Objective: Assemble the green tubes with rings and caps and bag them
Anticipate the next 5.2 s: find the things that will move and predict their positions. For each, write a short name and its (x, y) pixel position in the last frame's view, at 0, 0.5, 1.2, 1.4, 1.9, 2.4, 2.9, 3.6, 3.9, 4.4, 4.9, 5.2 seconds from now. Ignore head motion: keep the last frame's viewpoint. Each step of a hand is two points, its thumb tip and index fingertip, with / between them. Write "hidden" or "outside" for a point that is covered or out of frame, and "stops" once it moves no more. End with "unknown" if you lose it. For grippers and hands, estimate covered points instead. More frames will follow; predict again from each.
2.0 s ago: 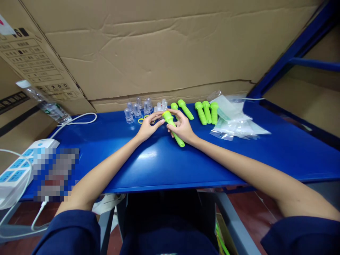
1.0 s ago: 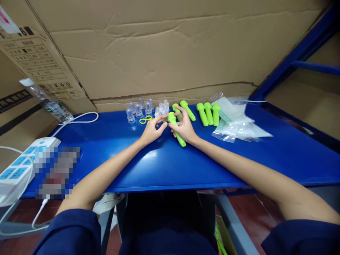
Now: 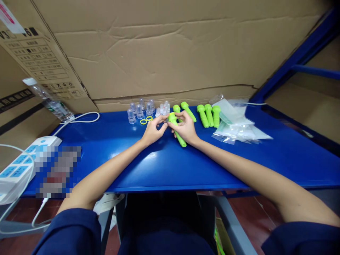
left hand: (167, 124)/(170, 117) (168, 124)/(171, 113) (169, 124)/(172, 115) (168, 125)/(172, 115) (169, 127)/(173, 119) (166, 123)/(171, 115) (167, 124)/(171, 120) (164, 120)/(164, 122) (165, 120)/(163, 121) (164, 118)/(161, 119) (163, 119)/(163, 122) (163, 120)/(164, 122)
right hand: (166, 123)/(176, 117) (165, 126)/(167, 111) (165, 125)/(172, 116) (165, 125)/(174, 119) (166, 123)/(176, 118) (166, 123)/(177, 114) (167, 122)/(177, 116) (163, 126)/(174, 120) (164, 125)/(175, 119) (162, 129)/(173, 119) stops

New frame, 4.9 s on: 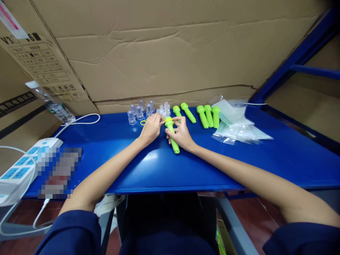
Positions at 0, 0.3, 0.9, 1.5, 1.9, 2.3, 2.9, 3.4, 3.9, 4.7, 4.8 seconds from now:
left hand: (163, 120)/(163, 123) (163, 121)/(164, 123) (167, 122)/(166, 121) (170, 122)/(168, 123) (170, 123)/(168, 121) (170, 124)/(170, 122) (167, 121)/(165, 119) stops
right hand: (163, 130)/(174, 122) (163, 129)/(174, 122) (166, 127)/(175, 117) (166, 128)/(173, 115) (167, 129)/(174, 119) (166, 129)/(175, 120) (170, 118)/(167, 121) (164, 127)/(168, 124) (162, 132)/(168, 125) (164, 133)/(168, 124) (164, 133)/(168, 122)

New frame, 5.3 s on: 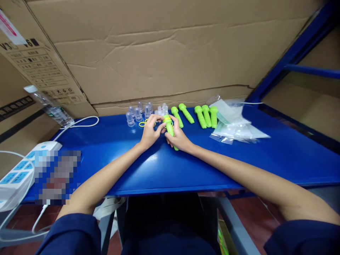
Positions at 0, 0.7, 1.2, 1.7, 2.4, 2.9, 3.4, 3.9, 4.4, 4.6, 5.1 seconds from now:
green plastic tube: (171, 131) (170, 130) (167, 131) (169, 134) (169, 127) (168, 130) (176, 115) (191, 110) (190, 113) stops
green plastic tube: (200, 117) (200, 117) (200, 117) (200, 117) (200, 117) (200, 117) (200, 117) (200, 117) (198, 113) (198, 113) (188, 106)
yellow-green ring: (167, 118) (167, 116) (165, 117) (167, 120) (164, 115) (165, 117) (175, 104) (191, 105) hidden hidden hidden
left hand: (165, 123)/(165, 121) (164, 122)/(164, 119) (163, 121)/(162, 119) (165, 123)/(164, 123) (163, 121)/(161, 120) (164, 122)/(163, 121) (161, 123)/(165, 120) (154, 127)/(153, 127) (152, 121)/(153, 123) (153, 117)/(152, 119) (153, 115)/(154, 115)
right hand: (165, 135)/(167, 117) (164, 129)/(170, 120) (162, 130)/(169, 120) (161, 133)/(171, 123) (162, 129)/(168, 118) (162, 132)/(171, 121) (174, 118)/(179, 106) (191, 114)/(189, 109) (199, 114)/(200, 112) (197, 113)/(199, 113) (188, 110)/(192, 97)

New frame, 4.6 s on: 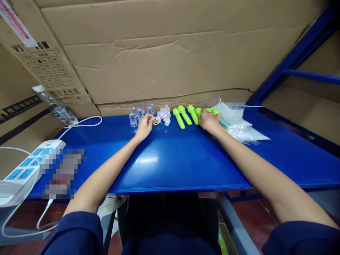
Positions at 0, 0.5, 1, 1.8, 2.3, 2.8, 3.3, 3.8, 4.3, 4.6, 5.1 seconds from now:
green plastic tube: (200, 114) (191, 107) (168, 127) (173, 128) (173, 128) (174, 127) stops
yellow-green ring: (157, 121) (157, 119) (158, 121) (164, 123) (166, 121) stops
left hand: (155, 117)/(154, 119) (155, 116)/(157, 116) (157, 121)/(159, 119) (166, 122)/(169, 124) (165, 118)/(169, 117) (164, 119)/(169, 117) (164, 119)/(169, 117) (164, 120)/(169, 115) (166, 120)/(170, 113) (167, 118)/(170, 115) (164, 119)/(169, 116)
right hand: (198, 115)/(200, 115) (189, 112)/(194, 99) (168, 132)/(162, 120) (168, 132)/(163, 119) (168, 129)/(167, 119) (168, 128)/(168, 118) (168, 128)/(169, 117) (169, 128)/(170, 116) (168, 129)/(172, 115) (168, 129)/(171, 116) (168, 128)/(167, 112)

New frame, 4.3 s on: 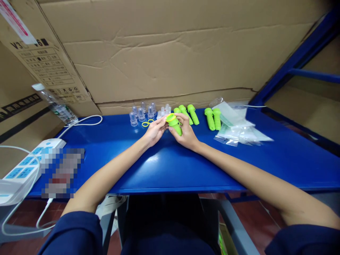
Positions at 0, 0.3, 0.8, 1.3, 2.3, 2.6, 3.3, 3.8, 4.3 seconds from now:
left hand: (167, 120)/(171, 113) (168, 118)/(171, 115) (165, 119)/(170, 116) (166, 121)/(169, 117) (171, 117)/(174, 119) (171, 118)/(175, 121) (171, 117)/(175, 121) (174, 122)/(175, 120) (173, 120)/(175, 118)

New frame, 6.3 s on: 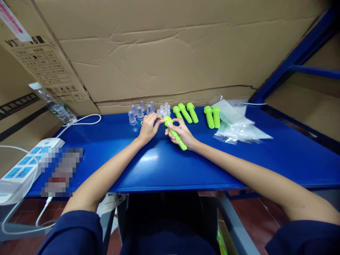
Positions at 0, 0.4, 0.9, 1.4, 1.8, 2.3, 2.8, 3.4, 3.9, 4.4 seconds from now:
left hand: (163, 120)/(162, 122) (164, 122)/(163, 124) (169, 122)/(167, 122) (171, 121)/(166, 122) (171, 123)/(167, 123) (171, 124)/(169, 121) (172, 124)/(169, 119) (167, 120)/(166, 118) (169, 122)/(167, 120) (169, 123)/(170, 120)
right hand: (168, 124)/(173, 122) (167, 124)/(173, 122) (165, 126)/(173, 119) (164, 128)/(172, 120) (165, 129)/(171, 121) (164, 130)/(171, 120) (164, 129)/(172, 120) (172, 120)/(169, 124) (170, 122)/(168, 123) (165, 127)/(170, 119)

